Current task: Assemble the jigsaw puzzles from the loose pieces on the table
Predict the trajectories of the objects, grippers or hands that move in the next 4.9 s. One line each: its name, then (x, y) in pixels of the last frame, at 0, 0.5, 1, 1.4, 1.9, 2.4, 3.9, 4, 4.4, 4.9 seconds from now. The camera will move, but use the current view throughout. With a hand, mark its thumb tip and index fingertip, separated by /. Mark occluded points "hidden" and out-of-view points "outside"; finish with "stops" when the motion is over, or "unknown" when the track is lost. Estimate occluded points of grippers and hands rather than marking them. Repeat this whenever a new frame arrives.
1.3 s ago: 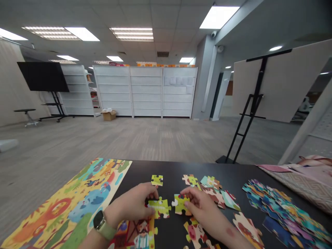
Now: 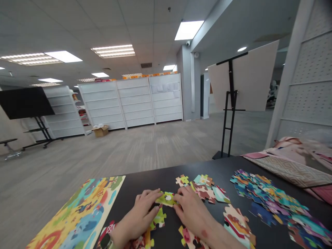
green puzzle piece with a sheep: (168, 199) (168, 202) (174, 205) (170, 212) (170, 212) (176, 211) (187, 203) stops
puzzle piece with a pink-nosed cow face: (187, 237) (187, 237) (187, 237) (187, 237) (187, 237) (187, 237) hidden (181, 238) (167, 224) (168, 231)
assembled farm puzzle section: (137, 241) (137, 241) (137, 241) (137, 241) (137, 241) (140, 245) (142, 243) (143, 244) outside outside
left hand: (158, 207)/(165, 195) (162, 224)/(167, 194) (158, 225)/(162, 199) (160, 225)/(163, 203) (160, 224)/(167, 218) (157, 226)/(165, 213) (152, 229)/(158, 209) (152, 230)/(158, 210) (151, 230)/(157, 209) (164, 232)/(170, 220)
right hand: (176, 203)/(174, 206) (175, 207)/(170, 207) (184, 211)/(175, 206) (184, 215)/(171, 218) (178, 216)/(171, 221) (184, 212)/(172, 203) unknown

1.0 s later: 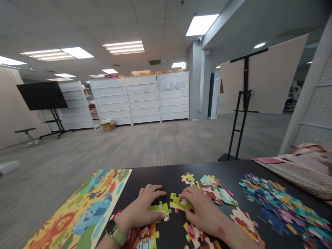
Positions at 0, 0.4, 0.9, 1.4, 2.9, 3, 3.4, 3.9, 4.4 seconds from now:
green puzzle piece with a sheep: (179, 202) (176, 208) (175, 209) (181, 208) (192, 201) stops
puzzle piece with a pink-nosed cow face: (192, 234) (192, 234) (192, 234) (192, 234) hidden (186, 234) (172, 219) (173, 226) (175, 228)
assembled farm puzzle section: (142, 236) (142, 236) (142, 236) (146, 236) (148, 234) (148, 235) (147, 244) stops
left hand: (163, 219)/(168, 195) (165, 219)/(169, 198) (165, 218)/(172, 214) (163, 220)/(171, 208) (158, 222)/(163, 204) (158, 223)/(163, 204) (157, 223)/(163, 204) (169, 226)/(176, 216) (171, 224)/(177, 223)
right hand: (190, 209)/(181, 203) (190, 212)/(176, 214) (183, 213)/(176, 217) (190, 209)/(178, 200) unknown

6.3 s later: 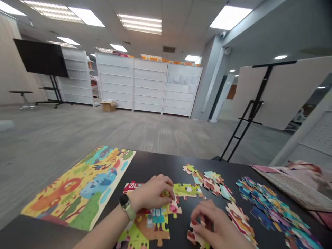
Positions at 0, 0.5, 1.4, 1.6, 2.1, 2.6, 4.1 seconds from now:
puzzle piece with a spotted cow body: (198, 235) (179, 229) (174, 219) (176, 210) (182, 213) (180, 213) hidden
puzzle piece with a red barn roof: (239, 221) (239, 221) (239, 221) (239, 221) (239, 221) (239, 221) (219, 194)
left hand: (172, 203)/(175, 203) (170, 200)/(174, 201) (170, 199)/(174, 201) (170, 200)/(175, 202) (170, 200)/(176, 201) (170, 200)/(176, 202) (164, 170)/(163, 167)
right hand: (197, 229)/(194, 224) (179, 215)/(176, 220) (182, 214)/(172, 207) (184, 207)/(177, 199) (185, 198)/(181, 192) (184, 200)/(182, 199) (215, 202)/(214, 186)

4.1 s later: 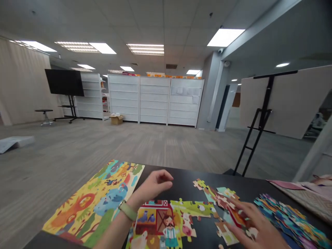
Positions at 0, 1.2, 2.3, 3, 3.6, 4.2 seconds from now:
puzzle piece with a red barn roof: (234, 213) (156, 193) (156, 196) (157, 198) (161, 199) (172, 203)
mint puzzle piece with a red roof edge: (244, 214) (244, 214) (244, 214) (244, 214) (244, 214) (231, 195)
left hand: (174, 185)/(173, 183) (156, 186)/(163, 184) (158, 195)/(159, 189) (156, 202)/(158, 196) (157, 203)/(163, 194) (175, 199)/(176, 193)
right hand: (230, 223)/(228, 203) (188, 212)/(182, 204) (189, 217)/(181, 214) (190, 226)/(184, 223) (252, 199)/(247, 201) (238, 197)/(233, 191)

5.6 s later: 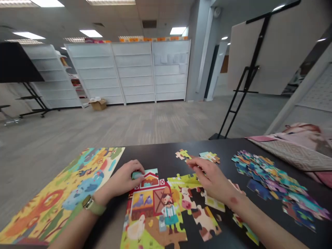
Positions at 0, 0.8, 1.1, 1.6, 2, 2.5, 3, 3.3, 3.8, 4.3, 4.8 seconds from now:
mint and green puzzle piece: (195, 165) (195, 165) (195, 165) (195, 165) (195, 165) (195, 165) (195, 165) (195, 165) (182, 164) (187, 165) (172, 162)
left hand: (144, 177)/(144, 177) (145, 191)/(147, 177) (144, 193)/(148, 178) (146, 195)/(147, 177) (147, 193)/(148, 176) (145, 195)/(148, 176) (144, 195)/(148, 176) (143, 196)/(148, 176) (146, 197)/(148, 175) stops
right hand: (195, 166)/(186, 166) (257, 218)/(250, 203) (245, 183)/(238, 182) (215, 168)/(212, 163) (213, 164)/(203, 157) (198, 170)/(192, 162) (195, 172)/(190, 163) (197, 168)/(193, 166) (190, 168)/(182, 161) (195, 172)/(193, 162) (180, 160)/(185, 159)

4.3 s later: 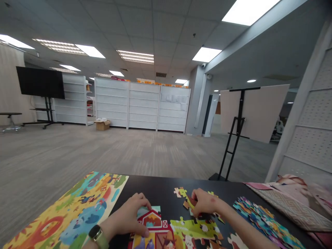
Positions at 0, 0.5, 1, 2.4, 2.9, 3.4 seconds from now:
mint and green puzzle piece: (191, 204) (179, 199) (165, 210) (168, 213) hidden hidden
brown and green puzzle piece: hidden hidden hidden (199, 193) (194, 207) (189, 211)
left hand: (149, 239)/(151, 213) (147, 242)/(149, 214) (160, 243)/(165, 209) (161, 236)/(164, 220) (178, 213)/(181, 206) (179, 223)/(187, 203)
right hand: (197, 217)/(195, 204) (183, 199)/(188, 199) (171, 206)/(170, 204) (200, 188)/(202, 201) (196, 202)/(191, 204) (191, 209)/(184, 203)

